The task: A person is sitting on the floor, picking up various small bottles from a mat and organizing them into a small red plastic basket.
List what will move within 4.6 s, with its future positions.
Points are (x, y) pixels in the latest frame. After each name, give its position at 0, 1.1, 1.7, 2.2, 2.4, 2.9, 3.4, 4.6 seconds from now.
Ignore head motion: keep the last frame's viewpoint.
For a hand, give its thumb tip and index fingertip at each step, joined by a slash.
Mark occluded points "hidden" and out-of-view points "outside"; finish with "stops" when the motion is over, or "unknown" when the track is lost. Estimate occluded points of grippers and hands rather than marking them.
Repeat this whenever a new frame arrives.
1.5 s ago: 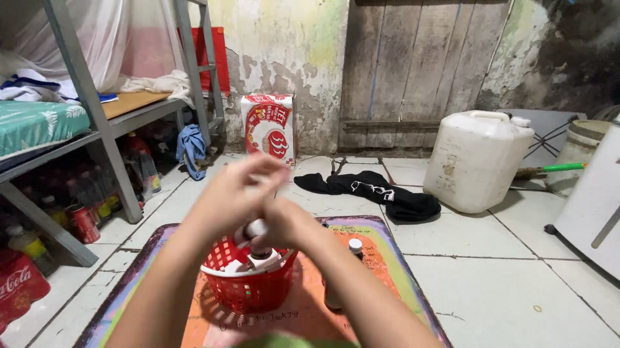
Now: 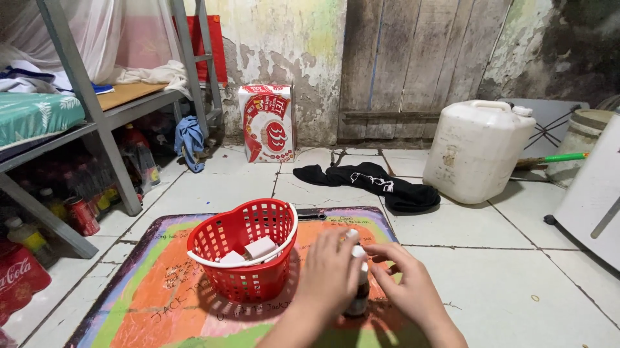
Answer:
brown bottle with gold cap: hidden (216, 235) (203, 235) (203, 235) (203, 235) (203, 235) (203, 235) (188, 210)
large brown bottle with white cap: (356, 284) (252, 208) (239, 220) (228, 230) stops
small white-capped bottle with pink label: hidden (329, 238) (329, 238) (332, 258) (311, 199) hidden hidden (244, 213)
small brown bottle with white cap: (352, 242) (352, 242) (352, 242) (352, 242) (352, 242) (352, 242) (352, 242) (269, 229)
small brown bottle with white cap: hidden (356, 258) (356, 258) (355, 270) (357, 268) (285, 198) (273, 228) (261, 239)
left hand: (361, 255)/(356, 234) (220, 222)/(212, 206) (261, 199)/(262, 172) (329, 261)/(329, 241) (306, 199)/(291, 185) (259, 223)/(255, 210) (261, 218)/(253, 202) (207, 200)/(194, 183)
right hand: (373, 268)/(362, 252) (246, 199)/(259, 175) (251, 210)/(248, 206) (353, 265)/(362, 251) (355, 263)/(360, 253) (289, 197)/(298, 175) (276, 219)/(279, 212) (279, 234)/(268, 220)

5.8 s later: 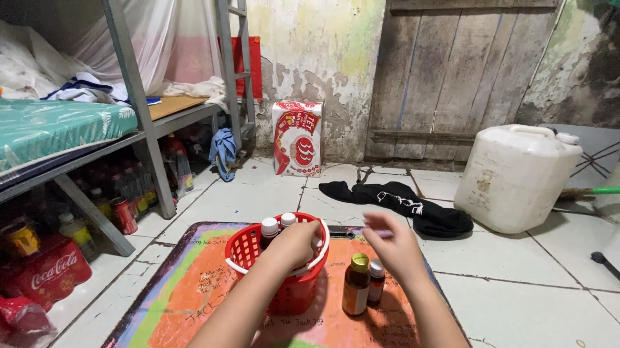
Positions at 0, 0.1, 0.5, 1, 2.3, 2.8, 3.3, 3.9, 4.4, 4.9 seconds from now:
brown bottle with gold cap: (356, 285) (356, 285) (356, 285) (356, 285) (356, 285) (350, 275) (346, 267) (270, 226) (272, 240) (273, 230)
large brown bottle with white cap: (268, 238) (268, 238) (268, 238) (268, 238) (353, 313) (359, 313) (370, 315) stops
small white-capped bottle with pink label: (288, 225) (288, 225) (293, 238) (403, 242) hidden (392, 287) (392, 287) (394, 294) (318, 221) (296, 237)
small brown bottle with white cap: (312, 246) (306, 246) (306, 286) (385, 298) (386, 304) (265, 240) (249, 254) hidden hidden (249, 251)
left hand: (309, 251)/(317, 236) (308, 246)/(309, 231) (320, 290)/(311, 262) (390, 306)/(385, 282) (370, 316)/(356, 279) outside/(380, 347) outside/(386, 338) (273, 213)/(273, 197) (277, 230)/(263, 204) (384, 320)/(368, 274)
right hand: (361, 230)/(361, 216) (336, 209)/(332, 195) (296, 230)/(287, 220) (393, 227)/(402, 200) (391, 288)/(382, 268) (267, 231)/(258, 209) (245, 245)/(242, 240) (395, 290)/(386, 275) (321, 211)/(329, 191) (309, 230)/(304, 215)

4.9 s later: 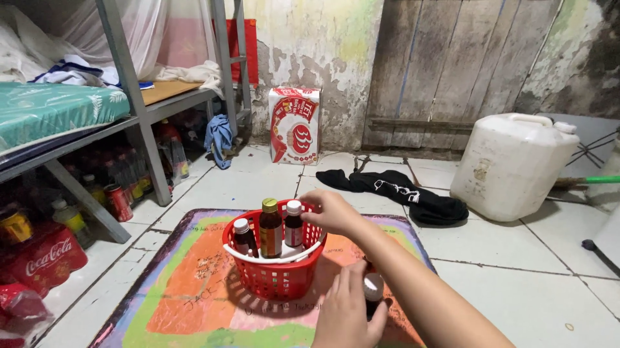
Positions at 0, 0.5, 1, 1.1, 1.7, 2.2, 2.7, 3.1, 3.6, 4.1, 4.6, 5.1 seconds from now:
brown bottle with gold cap: (270, 229) (270, 229) (270, 229) (270, 229) (270, 229) (291, 205) (405, 244) (395, 252) (388, 255) stops
large brown bottle with white cap: (371, 296) (321, 238) (281, 234) (277, 236) (278, 244) (286, 235) (286, 235) (286, 235) (277, 237) (397, 222) (401, 269) (398, 281)
small white-capped bottle with pink label: (294, 224) (294, 224) (294, 224) (294, 224) (297, 229) (387, 241) (389, 264) (392, 260) (393, 251) stops
small brown bottle with white cap: (375, 271) (375, 279) (320, 214) (315, 230) (315, 234) (315, 234) (315, 234) (315, 234) (315, 234) (315, 234) (315, 234) (301, 244)
left hand: (382, 306)/(366, 261) (324, 238)/(306, 208) (287, 234)/(277, 213) (282, 233)/(270, 216) (281, 229)/(280, 227) (283, 212)/(286, 207) (369, 256)/(382, 247) (378, 268)/(382, 266) (278, 220)/(267, 212) (375, 231)/(376, 203) (395, 276)/(405, 256) (301, 225)/(297, 211)
right hand: (306, 217)/(301, 202) (376, 272)/(363, 256) (318, 213)/(326, 190) (307, 225)/(313, 198) (296, 220)/(307, 213) (383, 219)/(384, 206) (387, 250)/(385, 238) (404, 248)/(383, 251) (405, 242)/(381, 246) (408, 245)/(380, 250) stops

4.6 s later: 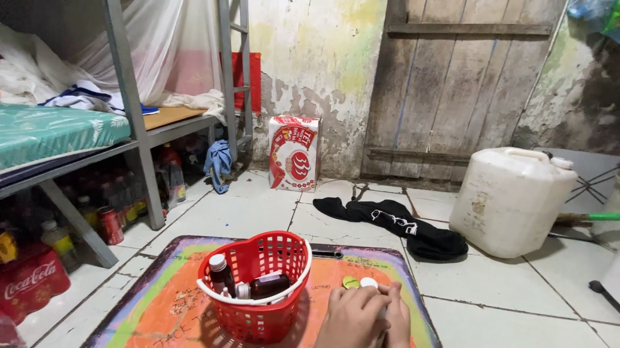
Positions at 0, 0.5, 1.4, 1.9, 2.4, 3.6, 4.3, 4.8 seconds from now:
brown bottle with gold cap: (350, 287) (350, 287) (350, 287) (350, 287) (350, 287) (350, 287) (278, 240) (225, 270)
large brown bottle with white cap: (376, 319) (364, 338) (364, 338) (364, 338) (364, 338) (364, 338) (373, 344) (384, 328)
small brown bottle with white cap: (264, 287) (260, 292) (255, 298) (300, 234) (396, 338) (380, 338) stops
small brown bottle with white cap: (222, 276) (222, 276) hidden hidden (228, 277) (346, 331) (337, 342) (337, 342)
left hand: (379, 322)/(388, 301) (281, 262)/(278, 246) (227, 273)/(240, 255) (226, 280)/(238, 248) (218, 270)/(235, 262) (348, 328)/(345, 278) (271, 218)/(260, 200) (226, 251)/(223, 237)
right hand: (400, 285)/(374, 290) (397, 287)/(371, 292) (261, 280)/(250, 276) (302, 235)/(318, 208) (392, 338)/(400, 316) (370, 338)/(378, 305) (366, 343)/(378, 321) (378, 331)/(391, 309)

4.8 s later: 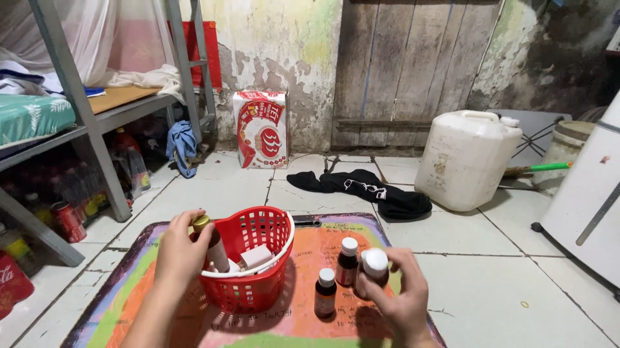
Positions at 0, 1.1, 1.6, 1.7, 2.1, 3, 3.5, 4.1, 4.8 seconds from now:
brown bottle with gold cap: (211, 245) (219, 257) (203, 226) stops
large brown bottle with white cap: (371, 274) (242, 240) stops
small white-capped bottle with pink label: (347, 262) (347, 262) (347, 262) (347, 262) (347, 262) (347, 262) (343, 272) (273, 231) hidden
small brown bottle with white cap: (373, 275) (373, 275) (364, 279) (367, 279) (376, 288) (261, 233) (263, 227) stops
small brown bottle with white cap: (325, 294) (325, 294) (330, 290) (329, 292) (248, 224) (231, 246) stops
left hand: (208, 228)/(203, 215) (224, 235)/(215, 219) (342, 299)/(340, 284) (335, 306)/(340, 288) (247, 211)/(245, 195) (237, 241)/(245, 224) (241, 238)/(243, 234) (233, 242)/(242, 235) (236, 236)/(223, 220)
right hand: (363, 281)/(373, 260) (297, 219)/(303, 190) (368, 286)/(371, 263) (372, 290)/(377, 267) (380, 288)/(391, 275) (259, 225)/(261, 211) (324, 257)/(325, 246) (270, 227)/(273, 198) (249, 226)/(254, 221)

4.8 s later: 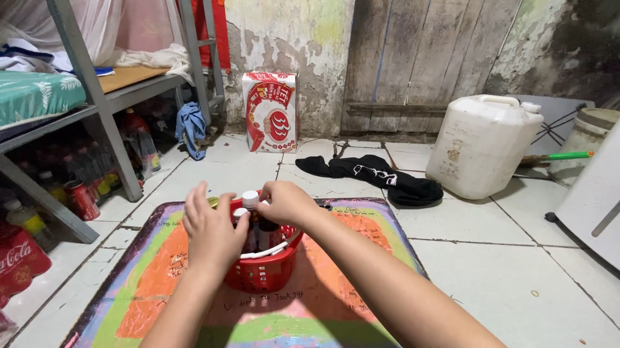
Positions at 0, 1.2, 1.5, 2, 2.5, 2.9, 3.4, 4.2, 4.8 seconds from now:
brown bottle with gold cap: (213, 204) hidden hidden (331, 220) hidden hidden hidden (358, 263) (358, 263)
large brown bottle with white cap: (253, 217) (366, 236) (362, 237) (366, 236) (366, 237) (371, 231) (371, 236) (367, 228) (367, 228)
small white-capped bottle with pink label: hidden (279, 220) (279, 220) (279, 220) (279, 220) (279, 220) (279, 220) (291, 191) (329, 249)
small brown bottle with white cap: (241, 227) (238, 206) (299, 193) (349, 231) (345, 231) hidden hidden (338, 237) (338, 237)
left hand: (245, 214)/(232, 197) (237, 195)/(220, 190) (300, 186)/(285, 173) (350, 225)/(340, 218) (351, 230)/(337, 216) (380, 226)/(368, 219) (375, 252)/(371, 216) (302, 193)/(295, 175) (360, 264)/(319, 218)
right hand: (258, 205)/(264, 199) (365, 227)/(372, 211) (359, 229)/(367, 215) (371, 229)/(361, 225) (369, 228)/(358, 228) (376, 227)/(361, 224) (376, 230)/(361, 233) (380, 227)/(361, 227) (380, 223)/(364, 220)

